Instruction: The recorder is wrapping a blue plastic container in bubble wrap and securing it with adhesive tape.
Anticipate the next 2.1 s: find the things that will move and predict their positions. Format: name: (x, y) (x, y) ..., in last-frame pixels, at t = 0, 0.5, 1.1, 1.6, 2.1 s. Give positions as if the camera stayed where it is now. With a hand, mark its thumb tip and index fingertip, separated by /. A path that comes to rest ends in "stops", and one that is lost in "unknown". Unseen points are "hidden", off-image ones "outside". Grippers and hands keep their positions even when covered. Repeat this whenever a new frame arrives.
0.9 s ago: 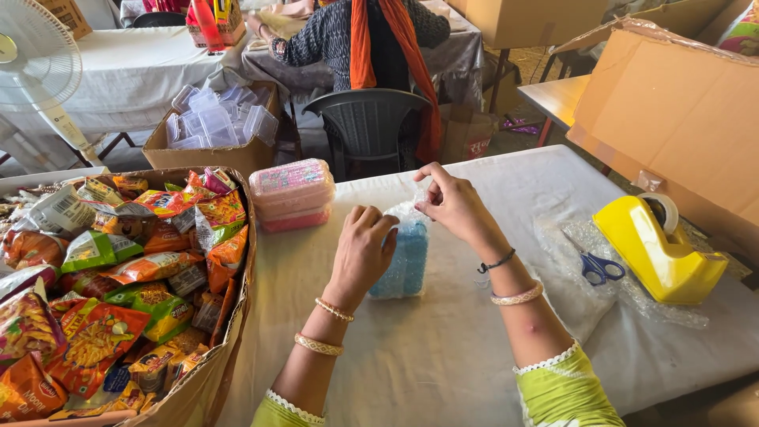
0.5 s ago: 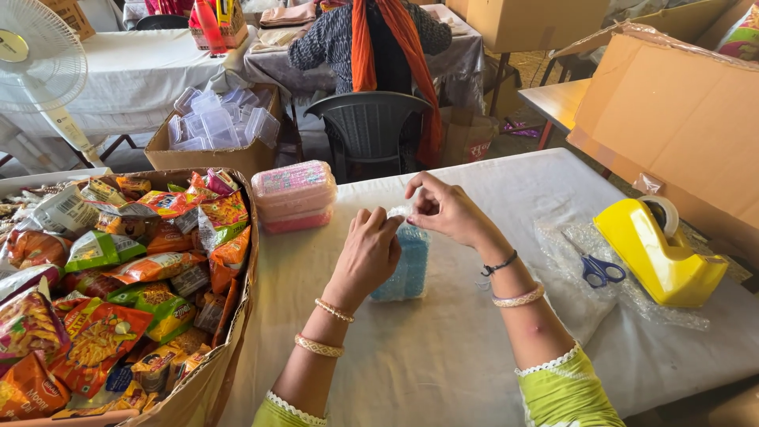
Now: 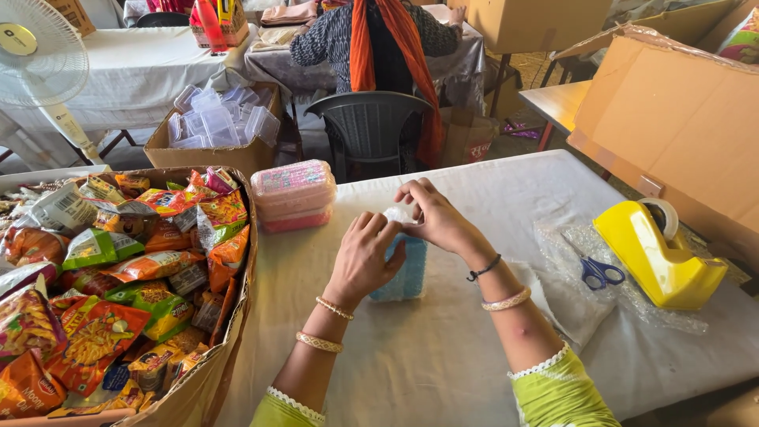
left hand: (399, 243)/(397, 230) (397, 242)/(394, 236) (392, 237)/(390, 235) (389, 233)/(387, 230) (389, 231)/(386, 230)
right hand: (400, 229)/(401, 203) (385, 213)/(390, 214) (382, 216)/(384, 207) (385, 209)/(387, 209) (389, 206)/(392, 205)

